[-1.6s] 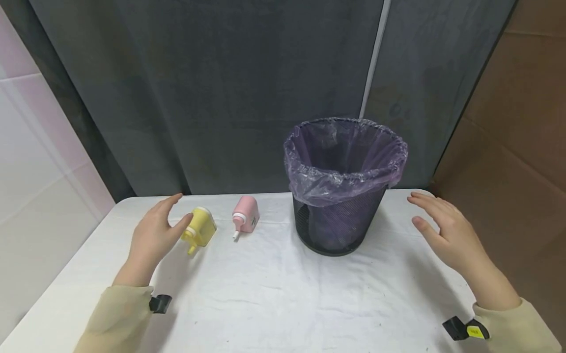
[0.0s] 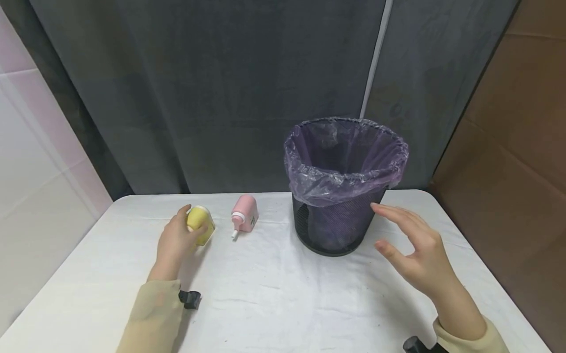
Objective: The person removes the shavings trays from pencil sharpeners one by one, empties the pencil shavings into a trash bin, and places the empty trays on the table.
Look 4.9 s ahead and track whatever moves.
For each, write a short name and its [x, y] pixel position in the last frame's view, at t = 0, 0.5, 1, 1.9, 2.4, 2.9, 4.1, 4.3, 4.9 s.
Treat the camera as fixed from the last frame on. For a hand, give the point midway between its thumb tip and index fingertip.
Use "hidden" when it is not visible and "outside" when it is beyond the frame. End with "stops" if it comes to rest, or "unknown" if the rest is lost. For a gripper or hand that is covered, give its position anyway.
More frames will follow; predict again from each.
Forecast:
yellow pencil sharpener: [202, 225] [201, 224] [203, 225] [217, 221] [233, 226] [246, 233] [273, 265] [278, 270] [286, 279]
left hand: [185, 215] [185, 218] [187, 217] [202, 209] [218, 213] [232, 222] [263, 260] [268, 264] [275, 273]
right hand: [363, 225] [350, 230] [348, 233] [348, 235] [338, 240] [325, 246] [300, 265] [296, 270] [291, 280]

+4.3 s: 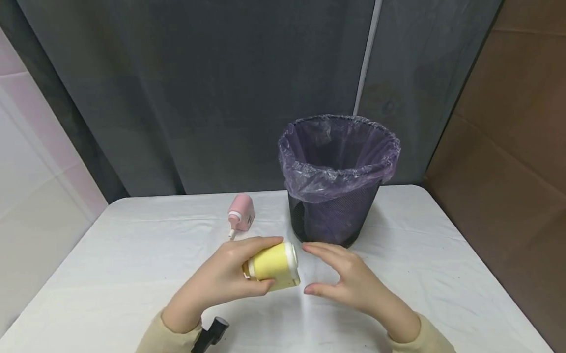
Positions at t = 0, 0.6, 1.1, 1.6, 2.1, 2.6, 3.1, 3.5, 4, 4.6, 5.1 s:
yellow pencil sharpener: [274, 266] [282, 275] [285, 276] [288, 274] [292, 268] stops
left hand: [265, 261] [272, 269] [275, 271] [277, 267] stops
right hand: [292, 266] [288, 276] [288, 278] [294, 276] [299, 270] stops

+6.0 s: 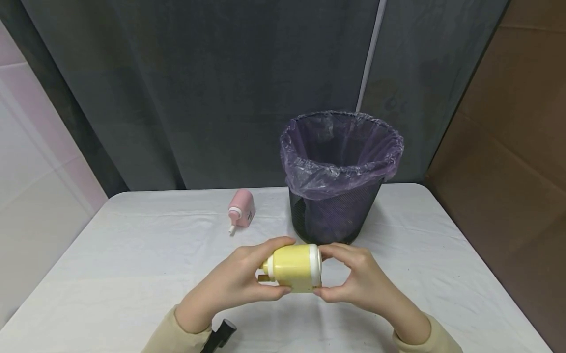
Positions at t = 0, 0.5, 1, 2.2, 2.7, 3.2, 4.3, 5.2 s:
yellow pencil sharpener: [294, 268] [293, 267] [293, 268] [292, 269] [291, 269] [289, 268] [268, 248] [263, 245]
clear yellow shavings tray: hidden hidden hidden [319, 274] [318, 273] [318, 272] [324, 255] [340, 244]
left hand: [280, 266] [279, 265] [278, 265] [277, 267] [276, 267] [275, 267] [256, 250] [251, 245]
right hand: [301, 272] [301, 271] [301, 272] [303, 272] [304, 272] [305, 271] [324, 255] [339, 245]

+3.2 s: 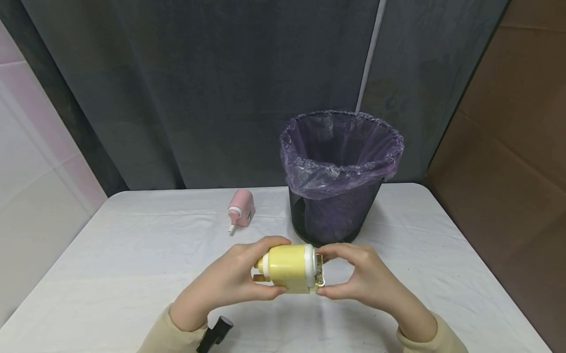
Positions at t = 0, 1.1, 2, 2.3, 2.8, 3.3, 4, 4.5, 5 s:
yellow pencil sharpener: [289, 268] [268, 247] [264, 245] [265, 248] [265, 251] [263, 253] stops
clear yellow shavings tray: [318, 272] [324, 255] [340, 243] [348, 238] [358, 233] [364, 229] [371, 226] stops
left hand: [275, 267] [256, 249] [251, 245] [252, 247] [251, 250] [250, 252] stops
right hand: [305, 270] [324, 255] [339, 245] [347, 241] [358, 238] [364, 234] [372, 230] stops

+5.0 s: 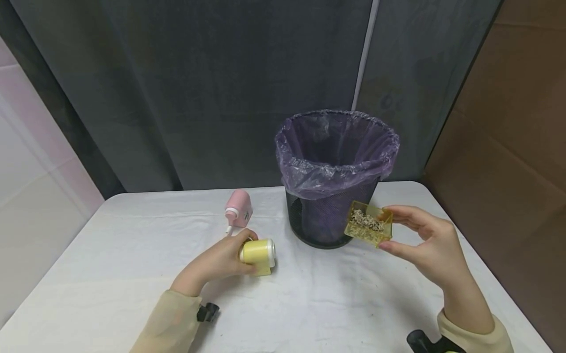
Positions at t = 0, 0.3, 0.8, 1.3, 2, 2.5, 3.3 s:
clear yellow shavings tray: [369, 225] [371, 221] [376, 218] [378, 211] [387, 194] [387, 180] [377, 157]
left hand: [245, 256] [248, 248] [251, 229] [251, 210] [261, 180] [268, 165] [279, 160]
right hand: [369, 229] [371, 226] [376, 223] [379, 216] [390, 199] [389, 184] [378, 161]

